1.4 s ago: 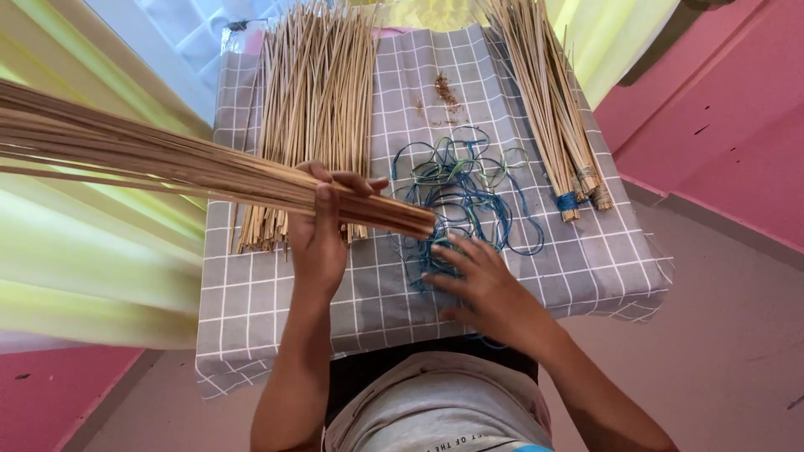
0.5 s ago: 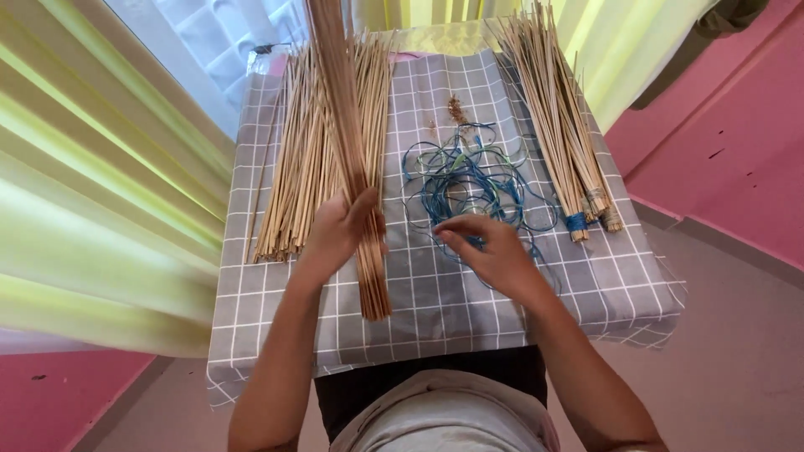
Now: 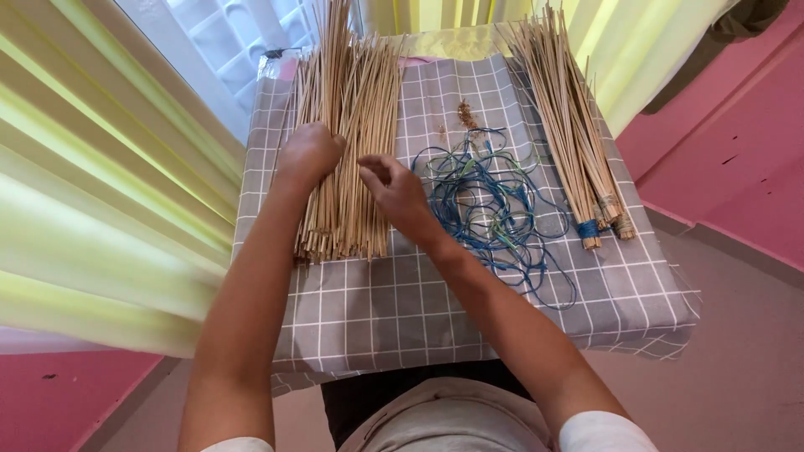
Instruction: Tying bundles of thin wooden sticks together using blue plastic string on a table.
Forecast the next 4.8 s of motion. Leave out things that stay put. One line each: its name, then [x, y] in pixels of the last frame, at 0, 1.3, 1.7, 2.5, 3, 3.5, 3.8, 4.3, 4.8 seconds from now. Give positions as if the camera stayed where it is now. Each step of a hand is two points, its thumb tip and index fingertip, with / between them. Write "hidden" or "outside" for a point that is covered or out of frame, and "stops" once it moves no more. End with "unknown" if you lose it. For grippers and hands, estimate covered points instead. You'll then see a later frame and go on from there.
bundle of thin wooden sticks: [329, 107] [333, 133] hidden hidden hidden hidden hidden hidden hidden
left hand: [346, 143]/[328, 150] [344, 142]/[335, 139] [357, 153]/[349, 136] [360, 146]/[360, 136] [353, 157]/[353, 130] [365, 140]/[356, 128] [348, 205]/[346, 188] [381, 265]/[368, 208] [390, 258]/[389, 232]
right hand: [359, 168]/[357, 158] [351, 176]/[352, 155] [365, 176]/[360, 161] [361, 175]/[366, 156] [355, 184]/[366, 156] [357, 183]/[366, 157] [357, 180]/[365, 156] [363, 178]/[365, 156] [370, 176]/[362, 159]

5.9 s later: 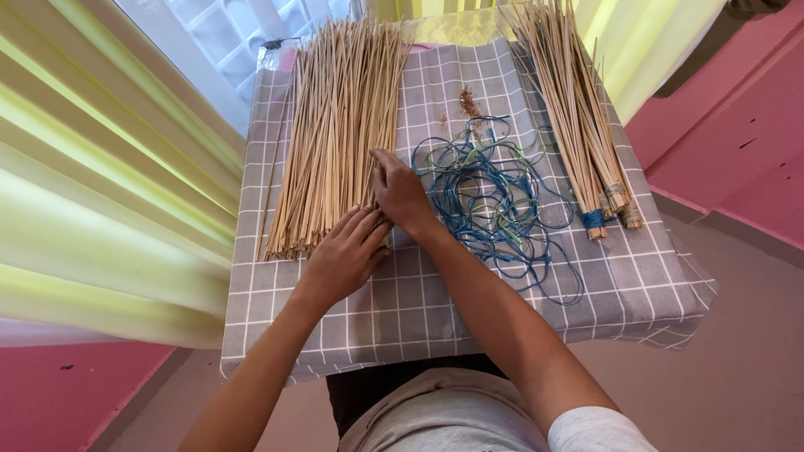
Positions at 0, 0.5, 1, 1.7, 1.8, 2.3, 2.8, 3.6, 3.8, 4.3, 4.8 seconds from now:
bundle of thin wooden sticks: [559, 124] [559, 124] [559, 124] [559, 124] [559, 124] [559, 124] [559, 124] [559, 124] [559, 124] [565, 120] [582, 95]
blue string tie: [592, 218] [592, 218] [592, 218] [592, 218] [592, 218] [592, 218] [592, 218] [592, 218] [592, 218] [557, 224] [523, 229]
left hand: [394, 251]/[393, 223] [394, 242]/[392, 221] [395, 239]/[389, 226] [396, 233]/[393, 217] [395, 232]/[391, 219] [401, 233]/[392, 216] [407, 237]/[404, 208] [427, 223]/[421, 198] [445, 206]/[445, 187] [449, 212]/[451, 198] [441, 205]/[445, 192]
right hand: [376, 169]/[368, 145] [373, 175]/[369, 150] [369, 165]/[371, 145] [365, 160]/[375, 138] [364, 162]/[375, 138] [364, 159]/[371, 137] [352, 159]/[341, 153] [610, 284]/[600, 323] [607, 216]/[583, 269] [571, 185]/[604, 173] [588, 178]/[621, 179]

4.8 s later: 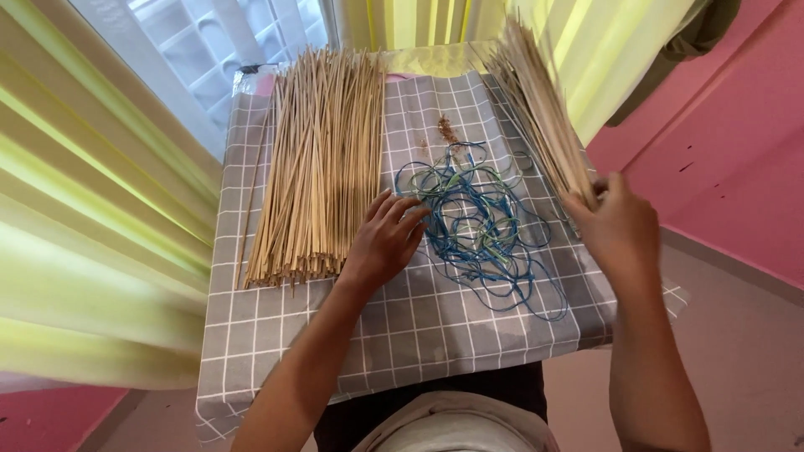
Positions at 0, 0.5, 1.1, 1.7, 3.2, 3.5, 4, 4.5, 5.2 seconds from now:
bundle of thin wooden sticks: [553, 123] [420, 91] [295, 48] [303, 48] [300, 77] [337, 83] [334, 67] [307, 72] [305, 119]
blue string tie: [507, 247] [475, 253] [374, 183] [353, 199] [461, 146] [491, 162] [469, 160] hidden hidden
left hand: [426, 225]/[430, 213] [408, 145]/[447, 139] [333, 66]/[336, 75] [342, 73]/[336, 79] [377, 83]/[389, 96] [419, 99]/[422, 104] [426, 108]/[425, 106] [360, 86]/[367, 113] [331, 162]/[302, 164]
right hand: [563, 199]/[591, 198] [463, 187]/[441, 189] [392, 141]/[389, 137] [369, 199]/[353, 195] [506, 154]/[509, 160] [519, 142]/[518, 149] [452, 171]/[457, 158] [515, 172]/[504, 161] [395, 197]/[398, 193]

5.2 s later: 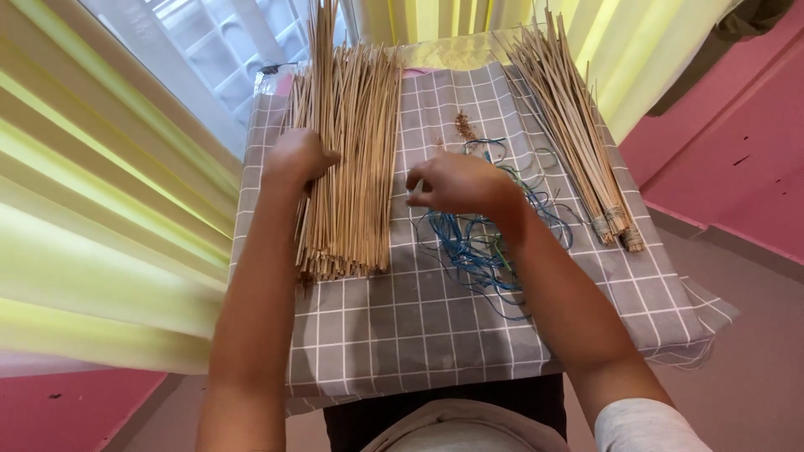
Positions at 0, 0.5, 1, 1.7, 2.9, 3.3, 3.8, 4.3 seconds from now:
bundle of thin wooden sticks: [320, 119] [325, 139] [325, 152] hidden hidden hidden hidden hidden
left hand: [344, 163]/[317, 165] [345, 176]/[321, 170] [349, 176]/[323, 175] [338, 166]/[328, 167] [341, 176]/[335, 156] [354, 174]/[350, 150] [352, 159]/[352, 136] [357, 155]/[353, 140]
right hand: [405, 200]/[409, 194] [362, 208]/[356, 181] [365, 210]/[353, 175] [364, 213]/[351, 181] [341, 211]/[344, 179] [349, 206]/[359, 187] [355, 208]/[357, 177] [357, 209]/[352, 185]

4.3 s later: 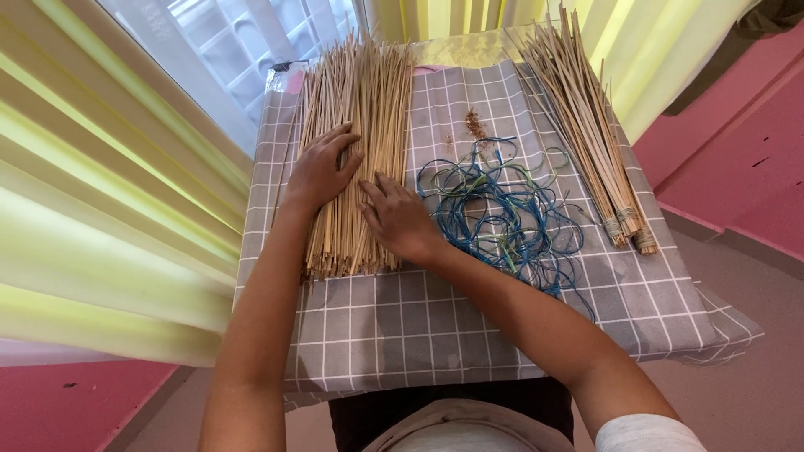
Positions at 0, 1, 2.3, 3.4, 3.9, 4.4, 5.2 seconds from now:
left hand: [364, 153]/[360, 138] [351, 204]/[358, 192] [364, 181]/[362, 177] [399, 281]/[397, 251] [407, 274]/[401, 253] [401, 222]/[403, 209] [402, 159]/[403, 153]
right hand: [363, 207]/[358, 183] [360, 203]/[366, 181] [373, 204]/[374, 174] [376, 186]/[377, 167] [379, 186]/[381, 162] [399, 165]/[400, 147] [419, 163]/[421, 149]

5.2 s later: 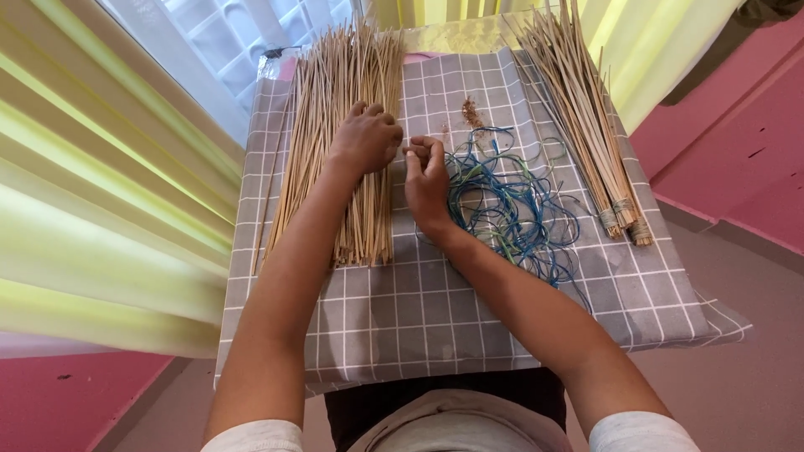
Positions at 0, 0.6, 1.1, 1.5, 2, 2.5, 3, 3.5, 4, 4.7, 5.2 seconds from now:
left hand: [396, 149]/[397, 143] [390, 144]/[393, 144] [381, 149]/[394, 142] [384, 145]/[389, 147] [406, 151]/[401, 142] [364, 191]/[368, 181] [392, 268]/[395, 254] [244, 261]/[251, 247] [270, 223]/[267, 214] [274, 211]/[275, 205] [268, 224]/[267, 203]
right hand: [413, 153]/[414, 138] [408, 160]/[401, 152] [379, 187]/[378, 184] [382, 188]/[378, 185] [391, 170]/[386, 170] [401, 161]/[390, 156] [397, 167]/[384, 161] [391, 169]/[378, 166] [390, 171]/[377, 168] [376, 155]/[363, 152] [628, 115]/[631, 121]

